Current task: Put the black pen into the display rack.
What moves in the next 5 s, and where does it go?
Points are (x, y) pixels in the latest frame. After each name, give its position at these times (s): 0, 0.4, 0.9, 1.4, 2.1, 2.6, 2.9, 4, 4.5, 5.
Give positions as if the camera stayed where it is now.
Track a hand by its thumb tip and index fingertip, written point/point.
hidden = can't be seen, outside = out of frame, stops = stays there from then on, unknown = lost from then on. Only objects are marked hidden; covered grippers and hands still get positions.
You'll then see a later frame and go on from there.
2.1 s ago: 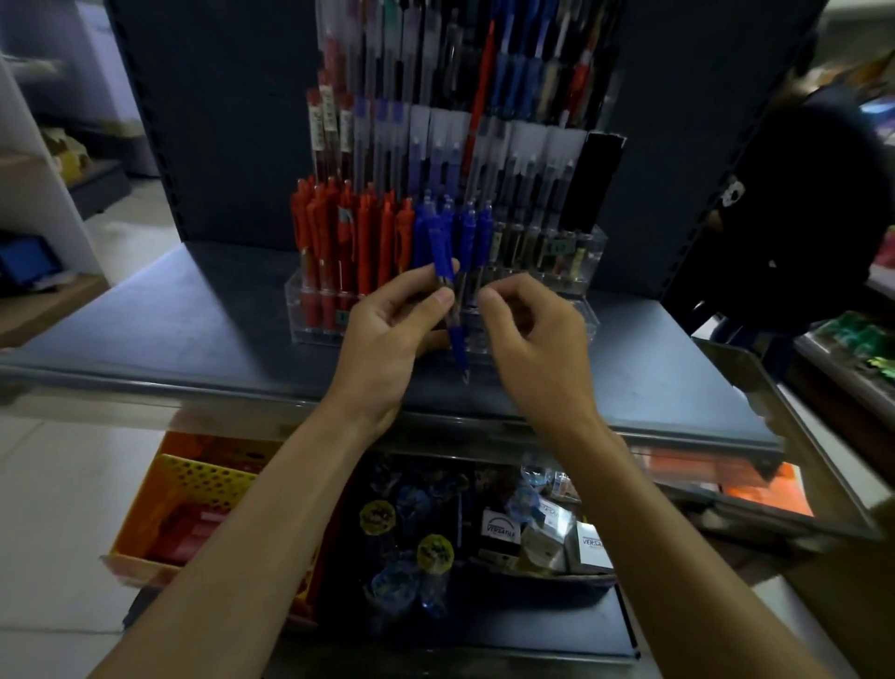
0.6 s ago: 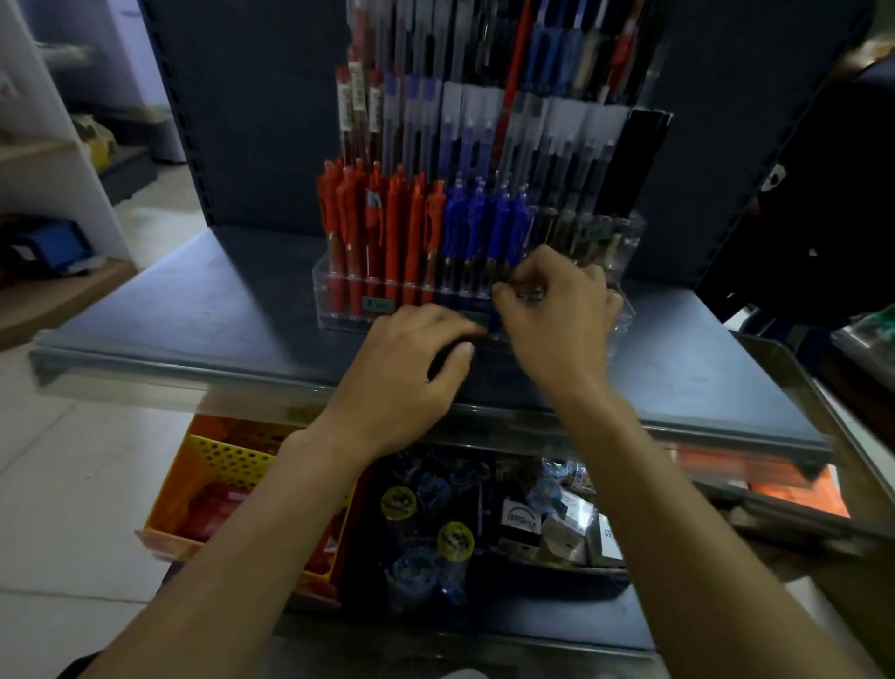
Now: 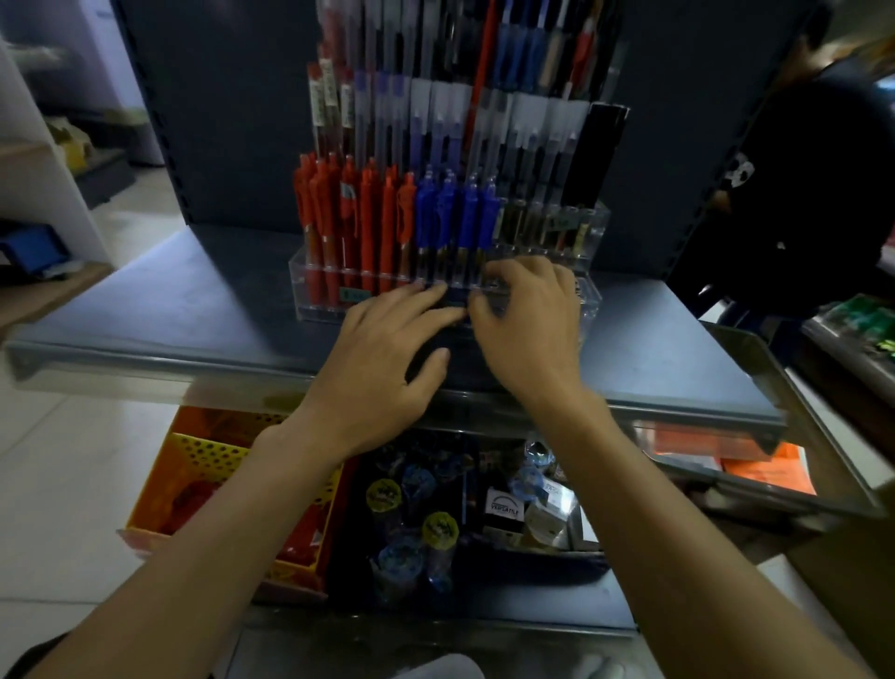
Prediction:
bunch of black pens: hidden outside outside outside outside outside outside outside (426, 616) (455, 357)
left hand: (447, 347)/(460, 305) (411, 413)/(428, 342) outside/(373, 640) outside outside outside outside outside/(431, 672) (464, 589)/(460, 552) (499, 373)/(501, 351)
right hand: (480, 287)/(488, 262) (432, 418)/(440, 343) outside/(409, 638) outside outside outside outside (426, 668)/outside (455, 543)/(466, 545) (485, 346)/(478, 363)

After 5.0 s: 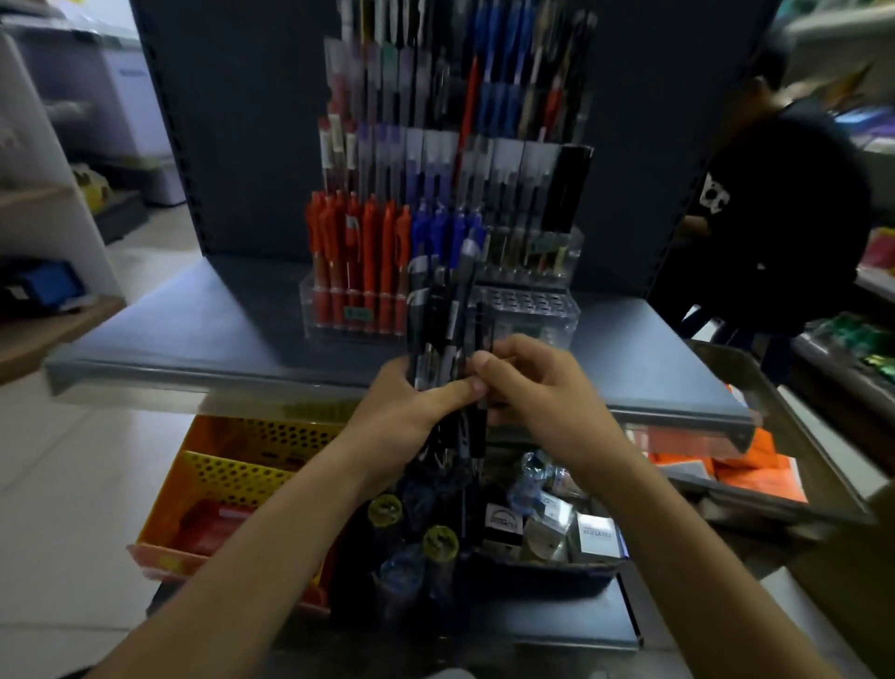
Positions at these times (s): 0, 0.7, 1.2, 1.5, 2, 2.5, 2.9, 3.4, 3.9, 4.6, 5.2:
bunch of black pens: (445, 357) (412, 303) (401, 290) (401, 292) (405, 291) (411, 292) (427, 306) (437, 315) (430, 301) (410, 284) (408, 287)
black pen: (481, 385) (503, 300) (504, 233) (490, 254) (497, 247) (493, 258) (485, 242) (485, 242) (485, 242) (485, 242) hidden
black pen: hidden hidden hidden hidden hidden hidden hidden (452, 322) (481, 283) (519, 231) (493, 259)
left hand: (486, 376)/(488, 358) (458, 323)/(459, 330) (447, 300)/(446, 308) (443, 303)/(443, 311) (449, 304)/(448, 311) (451, 305)/(449, 311) (473, 324)/(476, 319) (478, 327)/(482, 327) (474, 323)/(477, 323) (452, 308)/(456, 295) (441, 314)/(452, 295)
right hand: (473, 352)/(468, 368) (509, 278)/(504, 291) (502, 228)/(511, 240) (482, 259)/(491, 265) (502, 217)/(509, 236) (486, 258)/(490, 271) (455, 278)/(458, 296) (454, 300)/(460, 300) (471, 283)/(473, 298) (503, 236)/(518, 243) (481, 254)/(496, 263)

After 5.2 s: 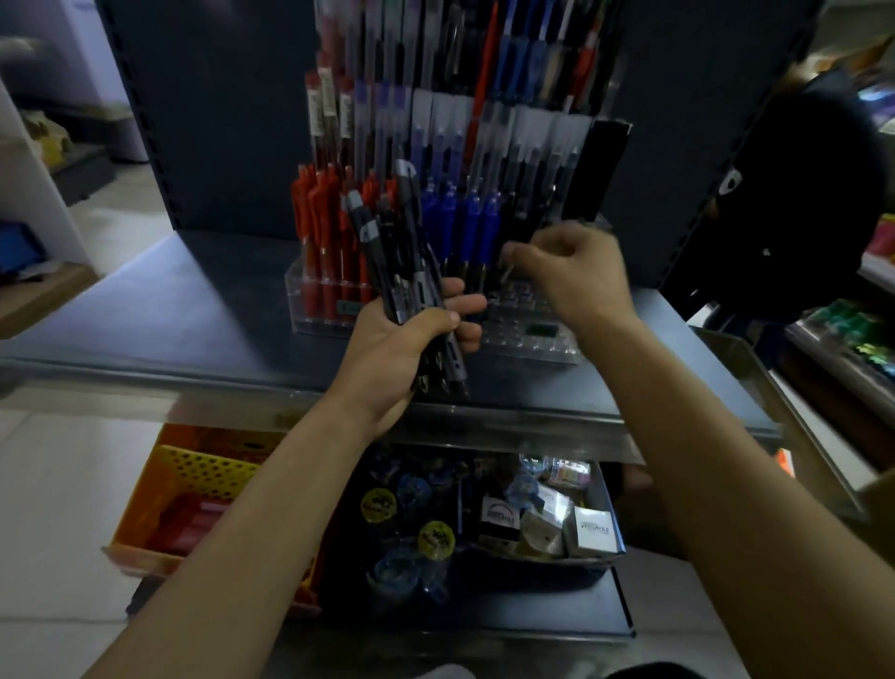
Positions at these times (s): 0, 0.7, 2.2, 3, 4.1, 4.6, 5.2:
gray-black pen: hidden hidden (540, 219) (505, 258) (517, 258) stops
black pen: hidden hidden hidden hidden (571, 240) (557, 205) (534, 221)
left hand: (450, 314)/(463, 294) (456, 311)/(470, 288) (449, 287)/(454, 279) (448, 293)/(460, 284) (485, 299)/(479, 284) (476, 293)/(475, 280) (472, 290)/(472, 281)
right hand: (496, 245)/(512, 256) (458, 319)/(454, 325) (522, 231)/(532, 231) (495, 262)/(507, 272) (537, 256)/(527, 259) (528, 229)/(523, 229) (516, 271)/(516, 257)

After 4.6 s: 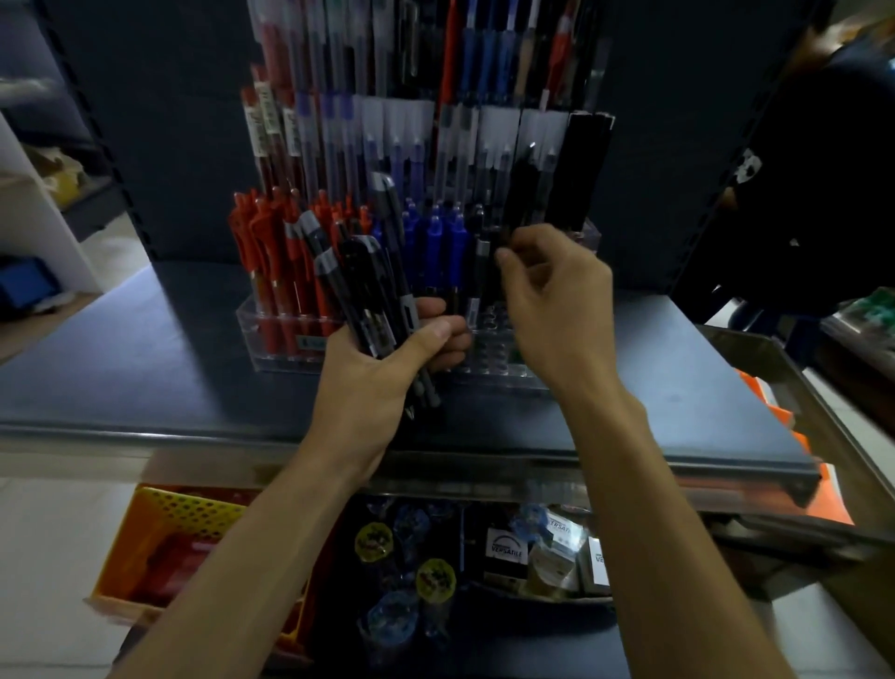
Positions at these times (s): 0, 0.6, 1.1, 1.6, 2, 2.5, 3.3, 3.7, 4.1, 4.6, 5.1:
bunch of black pens: (375, 297) (371, 301) (379, 308) (385, 316) (394, 313) (363, 297) (397, 311) (412, 319) (427, 327) (409, 317) (395, 308)
black pen: (515, 224) (489, 244) (489, 244) (489, 244) (489, 244) (489, 244) (489, 244) hidden hidden hidden hidden
gray-black pen: hidden hidden (398, 297) (471, 277) (506, 268) (529, 243) (496, 283) stops
gray-black pen: hidden hidden hidden hidden hidden hidden (420, 318) (447, 331) (465, 320) (470, 316) (578, 225)
left hand: (442, 324)/(442, 308) (432, 323)/(438, 309) (447, 314)/(453, 328) (445, 330)/(463, 311) (453, 331)/(472, 315) (423, 286)/(405, 338) (443, 324)/(454, 318) (469, 328)/(481, 314) (473, 340)/(485, 347) (461, 327)/(467, 299) (435, 309)/(448, 291)
right hand: (502, 245)/(498, 246) (492, 293)/(494, 276) (450, 354)/(444, 353) (465, 308)/(459, 308) (489, 279)/(482, 281) (518, 257)/(528, 236) (504, 300)/(505, 285) (447, 320)/(447, 299) (456, 313)/(459, 327) (468, 297)/(458, 294) (554, 243)/(553, 244)

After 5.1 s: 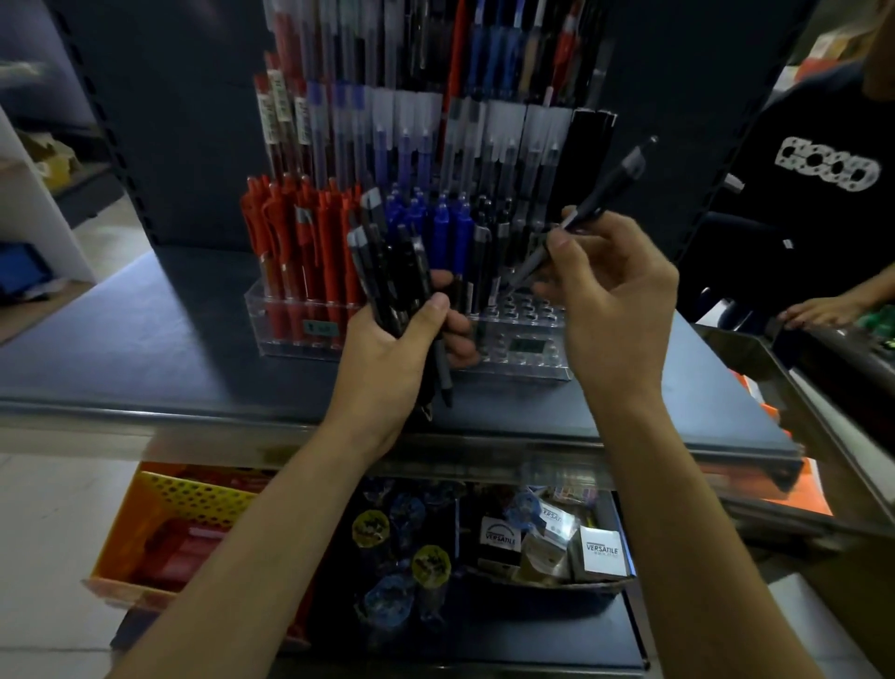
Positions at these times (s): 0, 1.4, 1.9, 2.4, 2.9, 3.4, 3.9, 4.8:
bunch of black pens: (401, 294) (417, 298) (431, 292) (449, 301) (401, 281) (403, 283) (426, 295) (430, 284)
gray-black pen: (580, 217) (516, 274) hidden hidden hidden hidden hidden hidden
gray-black pen: hidden (446, 302) (466, 300) (488, 305) (591, 227) (528, 274) hidden hidden
left hand: (441, 296)/(453, 278) (446, 304)/(455, 303) (463, 293)/(469, 272) (479, 304)/(502, 289) (430, 272)/(440, 261) (439, 309)/(450, 281) (459, 298)/(478, 266) (460, 299)/(483, 273)
right hand: (556, 234)/(556, 234) (496, 280)/(501, 293) (466, 303)/(487, 310) (487, 330)/(496, 325) (574, 245)/(580, 241) (514, 277)/(514, 265) (520, 285)/(520, 280) (537, 296)/(538, 292)

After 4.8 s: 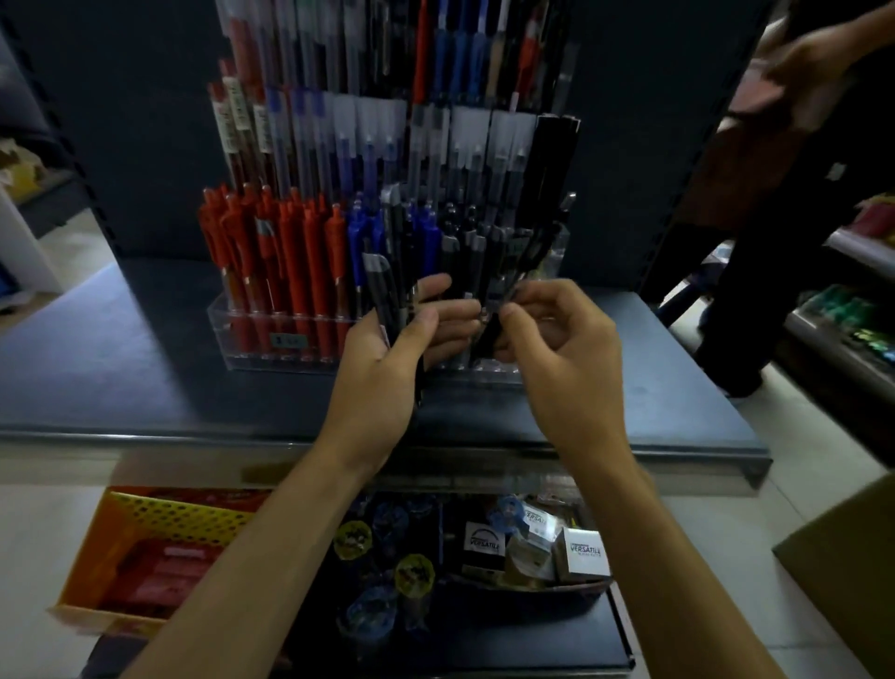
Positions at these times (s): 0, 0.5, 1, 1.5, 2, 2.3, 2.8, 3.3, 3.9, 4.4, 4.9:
bunch of black pens: (397, 294) (383, 290) (405, 301) (433, 304) (444, 306) (413, 290) (397, 281) (406, 284) (424, 287) (472, 309) (465, 319)
black pen: (520, 277) (533, 225) (488, 277) hidden hidden hidden hidden hidden hidden hidden hidden
black pen: hidden hidden hidden (480, 285) (486, 288) (565, 244) (530, 236) (489, 276) (492, 265) hidden hidden
gray-black pen: hidden hidden hidden hidden hidden (426, 263) (397, 249) (409, 253) (434, 262) (491, 293) (540, 283)
left hand: (429, 308)/(451, 281) (421, 307)/(438, 292) (432, 311)/(439, 301) (466, 316)/(477, 291) (467, 325)/(485, 292) (439, 304)/(468, 290) (423, 295)/(451, 296) (428, 317)/(455, 313) (442, 319)/(471, 325) (474, 354)/(480, 382) (473, 343)/(510, 321)
right hand: (506, 303)/(507, 299) (506, 252)/(509, 249) (485, 280)/(489, 289) (485, 296)/(481, 305) (479, 300)/(479, 298) (564, 244)/(565, 244) (526, 247)/(531, 236) (479, 295)/(483, 293) (512, 280)/(500, 277) (478, 326)/(474, 312) (531, 293)/(525, 280)

